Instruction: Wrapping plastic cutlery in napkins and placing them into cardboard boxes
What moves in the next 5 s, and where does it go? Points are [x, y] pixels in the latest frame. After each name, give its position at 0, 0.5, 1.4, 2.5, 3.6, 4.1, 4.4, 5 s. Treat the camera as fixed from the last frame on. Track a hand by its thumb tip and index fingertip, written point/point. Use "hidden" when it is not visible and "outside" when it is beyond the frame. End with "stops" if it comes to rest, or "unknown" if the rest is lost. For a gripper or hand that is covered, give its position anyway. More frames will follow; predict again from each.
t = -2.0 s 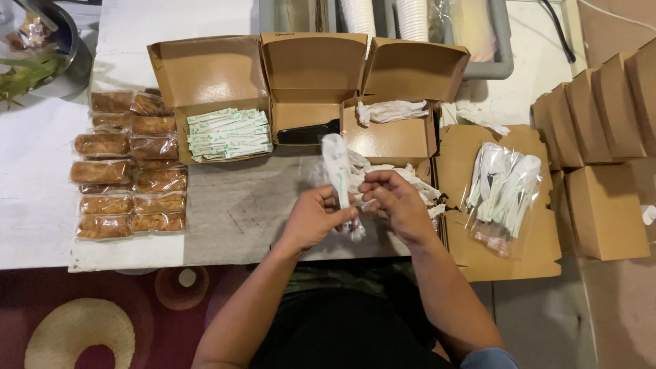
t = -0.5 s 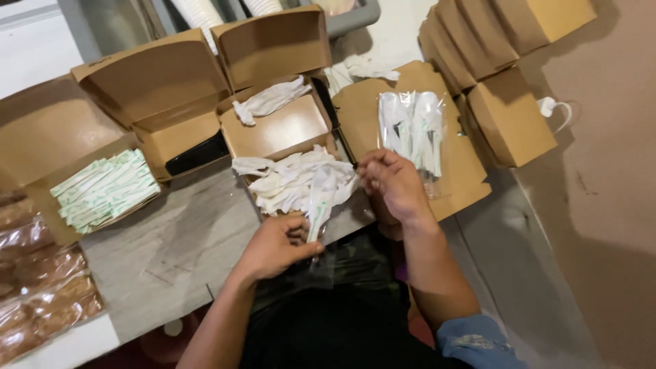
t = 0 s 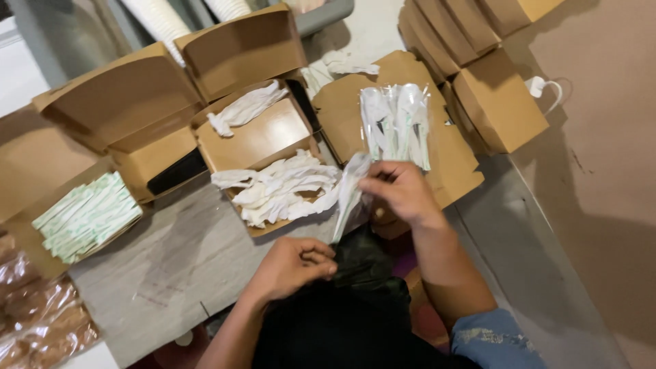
clear packet with napkin-wrapped cutlery: [350, 195] [399, 132] stops
left hand: [331, 269]/[332, 259] [316, 267]/[312, 261] [231, 253]/[223, 237] [249, 288]/[232, 239] [155, 275]/[138, 263] [158, 273]/[138, 264] [107, 258]/[95, 254] [132, 228]/[124, 227]
right hand: [362, 184]/[363, 184] [408, 107]/[413, 104] [283, 244]/[267, 231] [217, 219]/[180, 226] [261, 236]/[244, 233] [262, 231]/[246, 226] [257, 225]/[241, 220] [281, 218]/[277, 210]

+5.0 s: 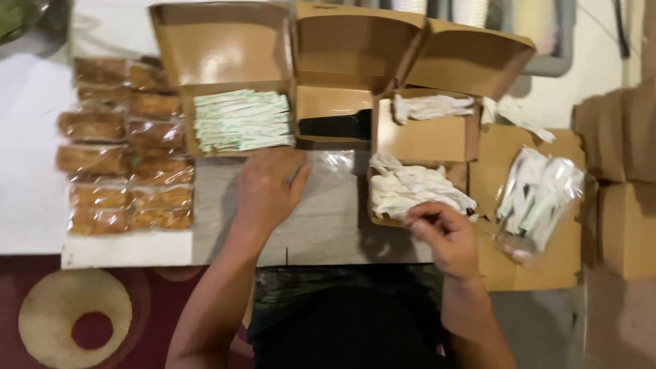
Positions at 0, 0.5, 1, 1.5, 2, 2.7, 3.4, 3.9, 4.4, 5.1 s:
white paper napkin: hidden [420, 192] [452, 188] [486, 194] [449, 202] [432, 210] [432, 203] [440, 211] [421, 202] [422, 203]
left hand: [309, 164]/[304, 159] [408, 210]/[409, 195] [428, 196]/[423, 177] [442, 208]/[437, 168] [446, 192]/[442, 172] [436, 206]/[431, 177] [426, 205]/[424, 185] [430, 212]/[424, 173] [411, 194]/[411, 183] [405, 191]/[406, 182]
right hand: [417, 224]/[414, 214] [425, 191]/[429, 183] [468, 183]/[466, 178] [513, 185]/[513, 169] [447, 209]/[456, 187] [443, 207]/[441, 198] [435, 205]/[433, 198] [450, 201]/[441, 202] [421, 215]/[419, 210] [440, 213]/[436, 205]

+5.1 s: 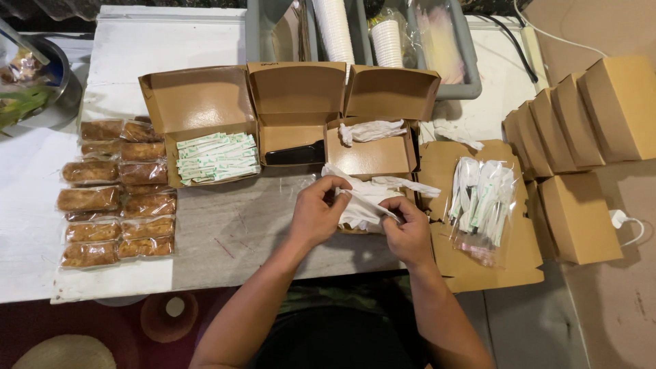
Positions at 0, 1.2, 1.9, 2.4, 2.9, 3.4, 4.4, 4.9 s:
white paper napkin: [367, 207] [358, 196] [349, 190] [351, 197] [356, 198] [370, 207] [365, 202] [350, 215]
left hand: [347, 196]/[348, 189] [314, 181]/[319, 173] [299, 166]/[303, 158] [302, 167]/[310, 169] [304, 165]/[311, 164] [328, 194]/[329, 189] [306, 176]/[307, 170] [344, 202]/[350, 191]
right hand: [386, 216]/[382, 209] [397, 208]/[397, 198] [397, 208]/[401, 197] [398, 204]/[398, 199] [412, 203]/[412, 200] [432, 199]/[433, 194] [432, 199]/[433, 197] [428, 208]/[438, 181]

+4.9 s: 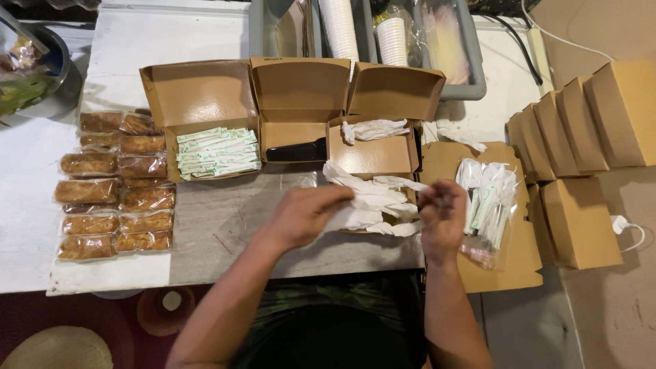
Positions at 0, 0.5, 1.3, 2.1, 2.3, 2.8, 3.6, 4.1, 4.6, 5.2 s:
white paper napkin: [351, 213] [357, 229] [368, 219] [365, 218] [370, 219] [378, 191] [368, 191] [373, 196] stops
left hand: [345, 200]/[351, 189] [355, 182]/[378, 175] [388, 193]/[414, 182] [378, 198]/[397, 202] [388, 201]/[406, 198] [346, 182]/[344, 153] [345, 231]/[343, 216] [335, 233]/[337, 230] [331, 227]/[332, 224] [331, 238]/[333, 233]
right hand: [430, 208]/[440, 181] [374, 229]/[373, 223] [352, 221]/[350, 209] [398, 242]/[401, 189] [364, 220]/[361, 212] [387, 183]/[367, 173] [391, 172]/[360, 169] [404, 166]/[368, 157] [410, 170]/[375, 155] [411, 170]/[372, 158]

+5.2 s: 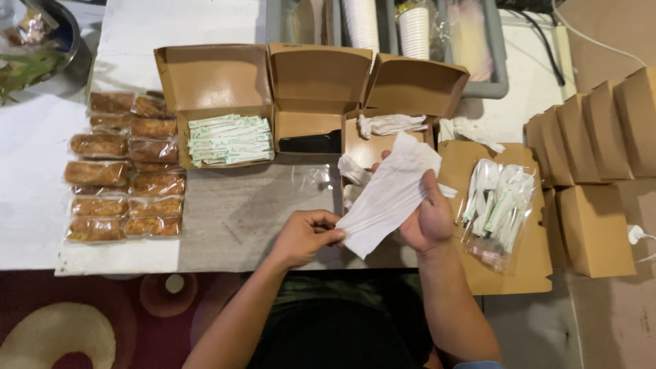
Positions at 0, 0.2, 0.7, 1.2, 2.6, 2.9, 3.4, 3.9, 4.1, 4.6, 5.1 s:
white paper napkin: [390, 195] [394, 190] [385, 195] [380, 200] [381, 197] [385, 197] [382, 193] [392, 175] [390, 179] [391, 182] [388, 188]
black plastic spork: hidden hidden hidden hidden [313, 128] [310, 130] [341, 163] [376, 195] [378, 196] [377, 210] [378, 207]
left hand: [342, 233]/[344, 227] [313, 228]/[313, 222] [286, 192]/[280, 180] [305, 153]/[301, 141] [296, 133]/[300, 135] [289, 137]/[287, 142] [327, 203]/[326, 186] [361, 225]/[357, 209] [366, 229]/[361, 211] [366, 211]/[371, 206] [367, 231]/[365, 224]
right hand: [432, 168]/[391, 154] [435, 167]/[398, 151] [421, 173]/[389, 156] [416, 176]/[383, 159] [413, 178]/[381, 165] [417, 179]/[384, 166] [416, 175]/[383, 161] [429, 162]/[388, 148] [392, 184]/[386, 151] [391, 193]/[388, 154] [389, 193]/[385, 155]

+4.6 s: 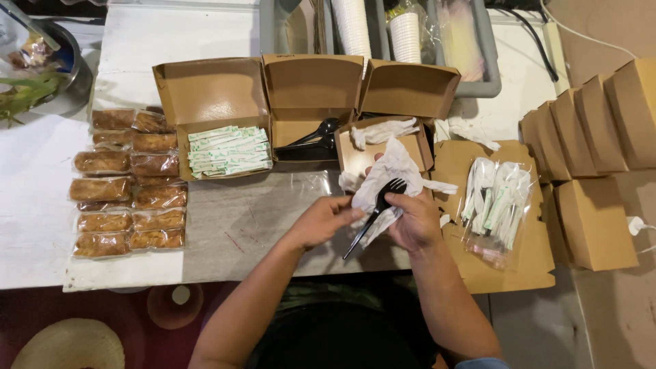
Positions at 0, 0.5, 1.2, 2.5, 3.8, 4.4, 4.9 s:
white paper napkin: [387, 184] [384, 191] [377, 207] [364, 199] [361, 205] [366, 213] [366, 211]
black plastic spork: [375, 213] [376, 210] [367, 222] [363, 220] [363, 224] [367, 225] [374, 225]
left hand: [365, 214]/[369, 209] [366, 234]/[365, 227] [366, 232]/[367, 225] [367, 186]/[362, 168] [362, 190]/[356, 176] [363, 190]/[357, 180] [367, 195]/[360, 180]
right hand: [388, 196]/[383, 158] [385, 196]/[380, 159] [392, 214]/[386, 187] [368, 218]/[375, 193] [365, 222]/[363, 206] [413, 197]/[381, 181] [394, 214]/[372, 189]

